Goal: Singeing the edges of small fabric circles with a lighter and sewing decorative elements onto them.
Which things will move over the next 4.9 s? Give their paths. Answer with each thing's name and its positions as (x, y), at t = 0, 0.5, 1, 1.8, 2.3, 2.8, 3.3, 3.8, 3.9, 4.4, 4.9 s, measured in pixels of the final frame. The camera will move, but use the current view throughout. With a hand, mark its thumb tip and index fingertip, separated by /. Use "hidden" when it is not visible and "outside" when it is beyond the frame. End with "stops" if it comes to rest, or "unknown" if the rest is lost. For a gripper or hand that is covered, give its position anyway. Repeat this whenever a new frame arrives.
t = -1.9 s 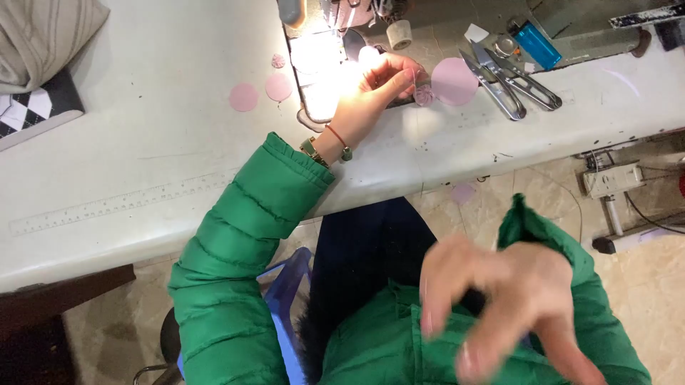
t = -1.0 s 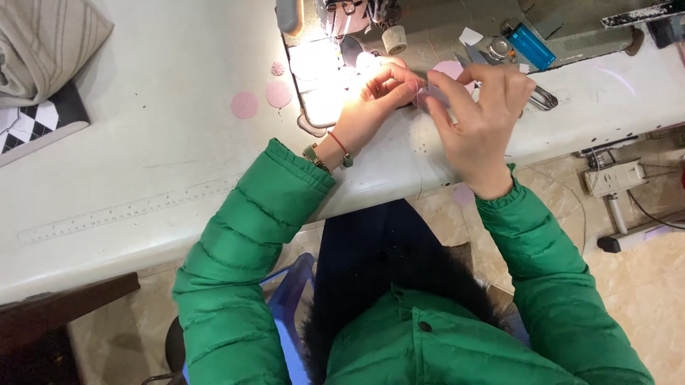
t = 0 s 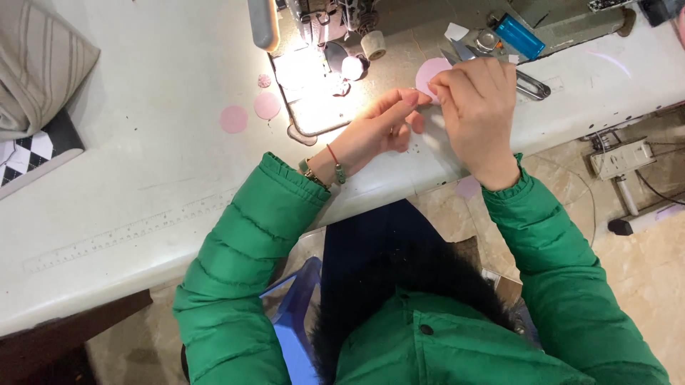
small gathered pink fabric rosette: (430, 99) (414, 97) (417, 96) (417, 96) (420, 97) (421, 96) (418, 97) (409, 98) (408, 100) (415, 100) (415, 100)
left hand: (413, 94)/(430, 103) (405, 89)/(411, 96) (411, 95)/(410, 103) (422, 110)/(424, 114) (426, 111)/(428, 113) (419, 102)/(419, 107) (412, 101)/(416, 105) (395, 85)/(395, 97) (393, 80)/(395, 93) (401, 97)/(411, 103) (398, 86)/(406, 91)
right hand: (437, 76)/(440, 85) (433, 86)/(445, 74) (435, 87)/(442, 76) (438, 97)/(425, 100) (431, 96)/(440, 106) (439, 94)/(451, 109) (429, 112)/(450, 124) (464, 104)/(500, 94) (474, 100)/(504, 84) (402, 141)/(397, 101) (494, 110)/(487, 109)

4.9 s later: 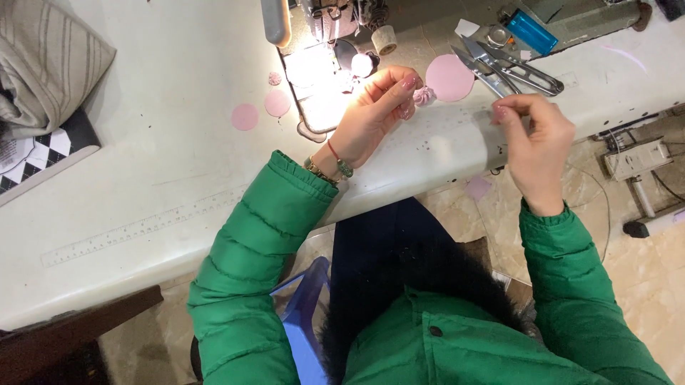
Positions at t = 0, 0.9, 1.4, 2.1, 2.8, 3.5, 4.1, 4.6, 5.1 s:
small gathered pink fabric rosette: (424, 96) (412, 90) (407, 87) (412, 81) stops
large pink fabric circle: (449, 78) (432, 79) (319, 81) (350, 121) (406, 115) (410, 105) (412, 111) (412, 115) (407, 114)
left hand: (407, 83)/(416, 87) (425, 77)/(410, 86) (302, 78)/(286, 83) (336, 107)/(365, 69) (413, 96)/(418, 90) (413, 98)/(420, 94) (422, 101)/(423, 94) stops
right hand: (504, 107)/(498, 106) (524, 107)/(528, 102) (422, 109)/(407, 89) (421, 104)/(414, 77) (442, 84)/(432, 81) (464, 91)/(458, 98) (436, 116)/(437, 96) (435, 116)/(438, 102) (435, 119)/(434, 107)

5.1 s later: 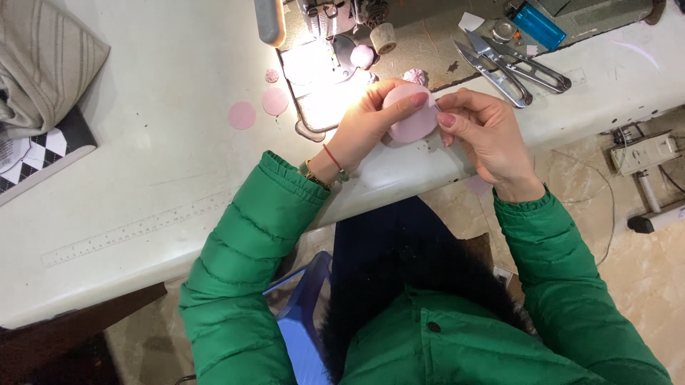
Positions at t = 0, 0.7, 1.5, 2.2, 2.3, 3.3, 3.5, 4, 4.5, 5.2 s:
left hand: (425, 99)/(425, 97) (423, 99)/(424, 89) (425, 97)/(425, 91) (427, 102)/(428, 93) (426, 101)/(426, 91) (428, 102)/(426, 93) (429, 104)/(428, 96) (408, 82)/(422, 95) (426, 106)/(421, 115) (432, 102)/(432, 104)
right hand: (440, 117)/(439, 105) (444, 111)/(444, 101) (441, 115)/(440, 106) (443, 111)/(444, 105) (442, 112)/(444, 104) (436, 117)/(438, 108) (437, 115)/(441, 108) (442, 105)/(444, 101) (437, 113)/(444, 105) (358, 176)/(353, 146)

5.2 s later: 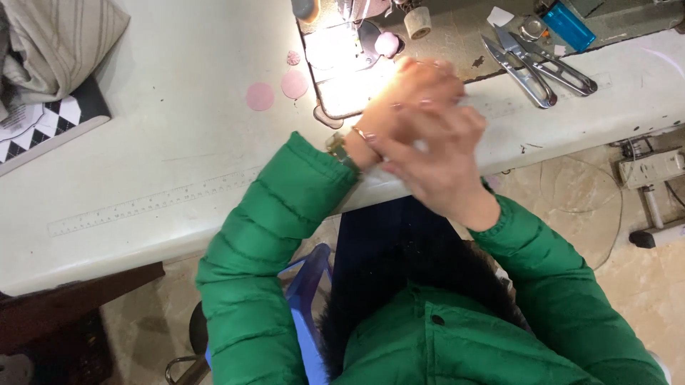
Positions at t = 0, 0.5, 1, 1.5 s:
left hand: (454, 94)/(454, 96) (462, 90)/(463, 92) (444, 74)/(447, 93) (461, 97)/(459, 98)
right hand: (375, 165)/(372, 133) (374, 164)/(356, 165) (483, 371)/(433, 342) (477, 219)/(468, 221)

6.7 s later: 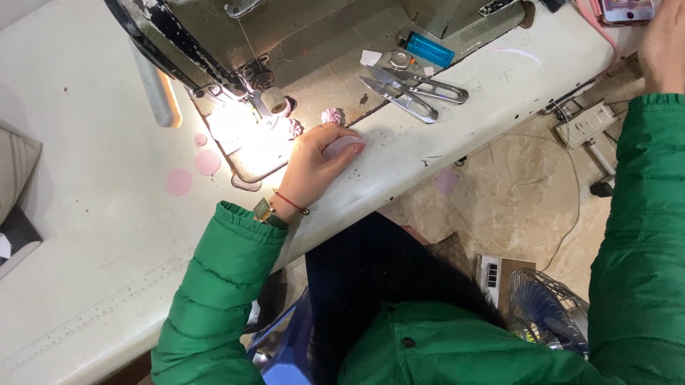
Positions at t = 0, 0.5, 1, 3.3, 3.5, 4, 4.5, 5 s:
left hand: (360, 146)/(362, 141) (363, 149)/(364, 141) (354, 140)/(356, 142) (355, 131)/(355, 131) (354, 126)/(354, 125) (357, 128)/(358, 124) (355, 129)/(358, 123) (344, 126)/(351, 124)

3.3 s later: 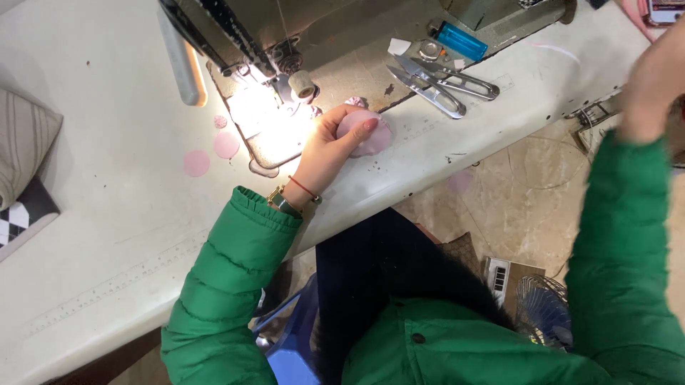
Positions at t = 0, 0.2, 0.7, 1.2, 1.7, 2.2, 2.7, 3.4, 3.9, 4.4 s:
left hand: (375, 123)/(375, 123) (375, 118)/(374, 116) (378, 120)/(378, 115) (375, 120)/(378, 115) (365, 117)/(371, 115) (365, 118)/(365, 115) (365, 117)/(373, 113) stops
right hand: (677, 13)/(654, 12) (459, 100)/(460, 87) (383, 130)/(392, 111) (386, 125)/(389, 108) (386, 130)/(381, 113) (388, 129)/(382, 113) stops

